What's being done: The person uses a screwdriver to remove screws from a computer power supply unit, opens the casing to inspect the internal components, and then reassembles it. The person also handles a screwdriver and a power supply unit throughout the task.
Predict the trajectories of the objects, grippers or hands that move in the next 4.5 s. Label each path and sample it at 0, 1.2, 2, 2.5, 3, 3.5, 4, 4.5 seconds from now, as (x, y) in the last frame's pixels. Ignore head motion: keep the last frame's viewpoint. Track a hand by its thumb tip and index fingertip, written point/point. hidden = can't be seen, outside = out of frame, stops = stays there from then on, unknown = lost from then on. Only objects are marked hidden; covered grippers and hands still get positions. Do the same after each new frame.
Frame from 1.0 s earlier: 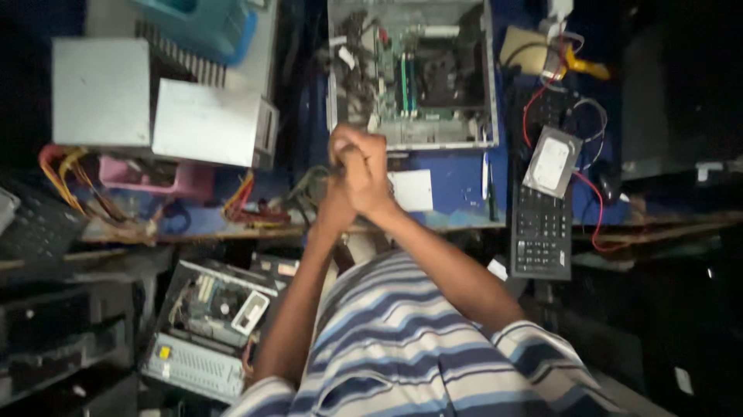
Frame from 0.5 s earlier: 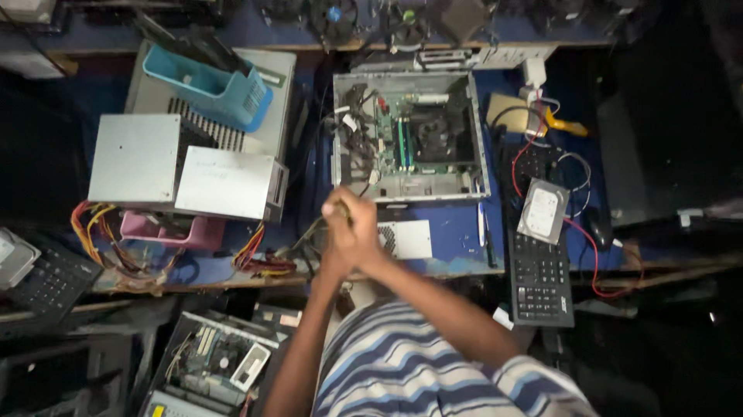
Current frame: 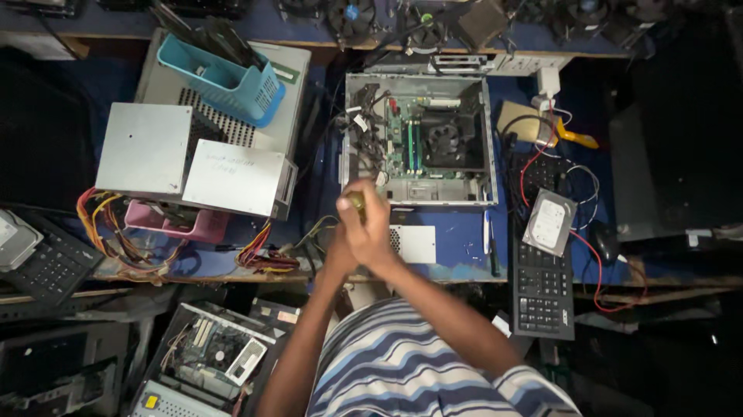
yellow-handled screwdriver: (356, 205) (352, 217) (361, 180) (368, 182) (366, 180) (366, 187) (360, 174) (358, 178)
left hand: (368, 224)/(366, 209) (362, 238)/(364, 229) (370, 219)/(368, 212) (371, 222)/(369, 212) (370, 217)/(369, 204) (363, 214)/(365, 212) (366, 215)/(371, 204) (366, 214)/(366, 197)
right hand: (340, 201)/(345, 200) (348, 220)/(363, 227) (359, 185)/(354, 184) (361, 183)/(354, 182) (362, 184)/(356, 182) (361, 190)/(357, 186) (363, 178)/(353, 177) (356, 177)/(351, 182)

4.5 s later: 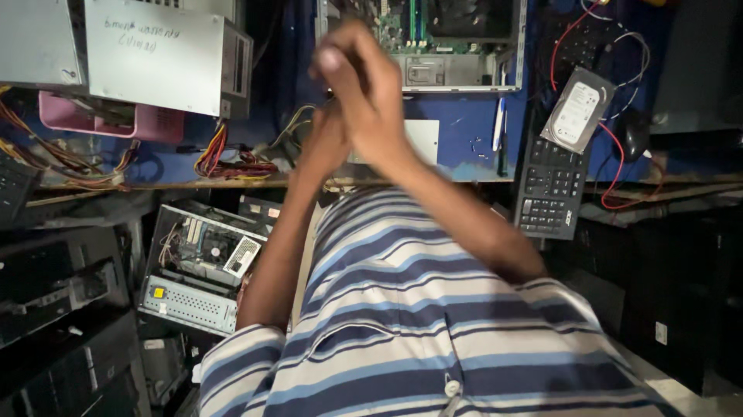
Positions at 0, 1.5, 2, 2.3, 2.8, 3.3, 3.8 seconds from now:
yellow-handled screwdriver: (339, 63) (344, 40) (338, 52) (348, 85) (351, 70) (342, 61) (339, 57)
left hand: (358, 117)/(357, 96) (357, 113)/(356, 87) (355, 118)/(349, 95) (361, 113)/(356, 96) (361, 110)/(357, 94) (359, 103)/(356, 85) (361, 101)/(354, 86)
right hand: (336, 62)/(330, 70) (331, 35)/(328, 48) (318, 61)/(329, 56) (324, 74)/(335, 82) (325, 42)/(342, 67) (325, 20)/(329, 60) (311, 22)/(316, 46)

